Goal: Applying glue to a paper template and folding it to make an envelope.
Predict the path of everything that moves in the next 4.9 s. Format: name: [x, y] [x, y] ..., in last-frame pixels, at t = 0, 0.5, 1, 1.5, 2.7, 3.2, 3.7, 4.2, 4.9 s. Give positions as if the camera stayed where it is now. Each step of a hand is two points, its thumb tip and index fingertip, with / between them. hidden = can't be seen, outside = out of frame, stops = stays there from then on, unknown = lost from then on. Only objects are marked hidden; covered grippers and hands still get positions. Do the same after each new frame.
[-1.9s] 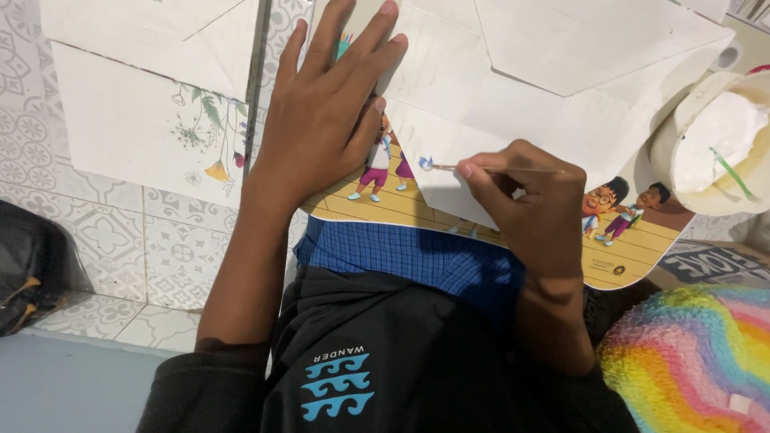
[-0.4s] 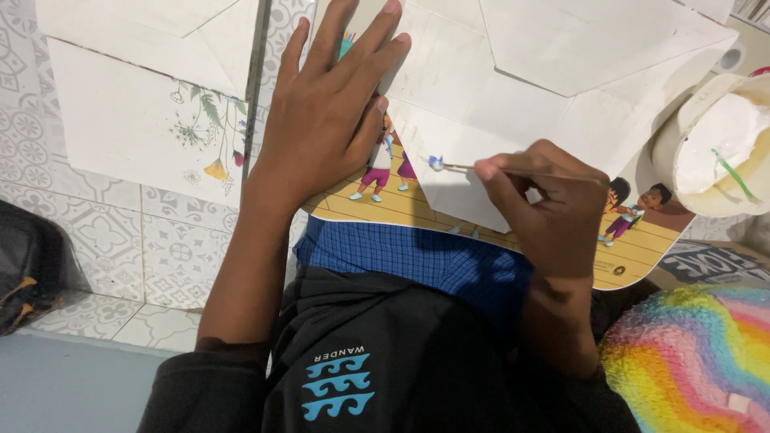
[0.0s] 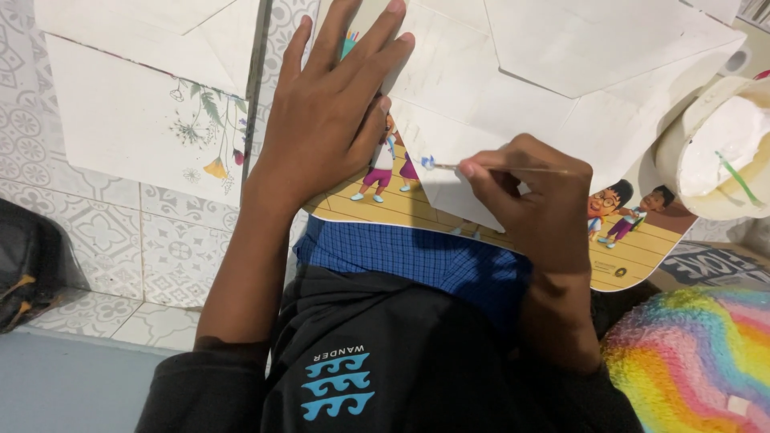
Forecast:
thin wooden glue brush with blue tip: [496, 167] [497, 169] [510, 163] [489, 151] [490, 168] [520, 172] [493, 133] [483, 136] [481, 134]
right hand: [464, 167]/[466, 163] [464, 169]/[466, 161] [475, 158]/[482, 161] [459, 151]/[461, 147] [463, 167]/[464, 163] [488, 165]/[491, 168] [461, 130]/[461, 123] [454, 133]/[455, 127] [454, 129]/[452, 124]

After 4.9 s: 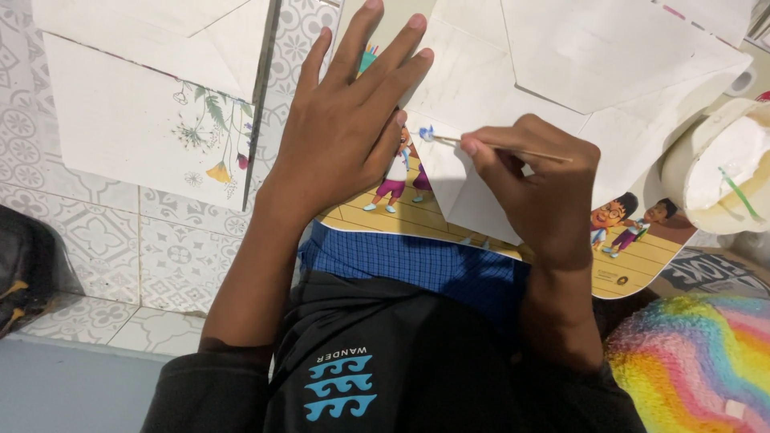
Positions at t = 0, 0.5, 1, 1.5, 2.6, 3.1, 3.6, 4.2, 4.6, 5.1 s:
thin wooden glue brush with blue tip: [496, 147] [507, 153] [512, 185] [499, 167] [517, 193] [507, 184] [509, 185] [507, 159] [499, 159] [690, 232]
right hand: [469, 142]/[467, 137] [475, 152]/[476, 145] [479, 183]/[483, 174] [470, 164]/[473, 159] [486, 192]/[490, 189] [480, 184]/[480, 177] [483, 186]/[479, 181] [473, 156]/[474, 147] [473, 152]/[471, 148] [649, 221]/[640, 234]

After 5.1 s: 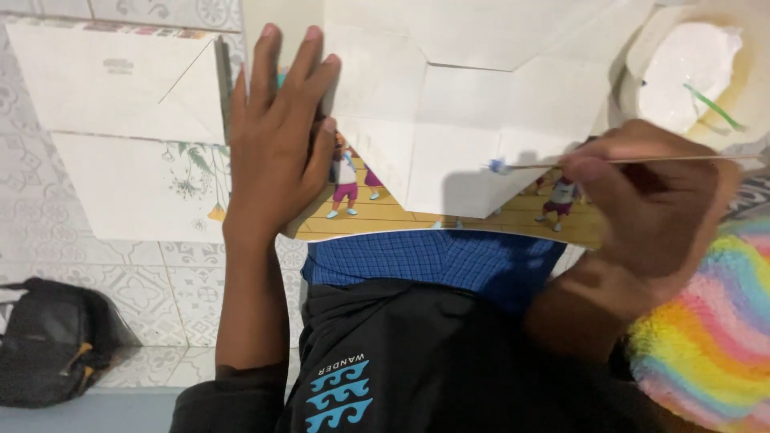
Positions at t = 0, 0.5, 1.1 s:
thin wooden glue brush with blue tip: [623, 161] [704, 197] outside
right hand: [580, 162]/[578, 177] [637, 207]/[643, 189] outside/[762, 138]

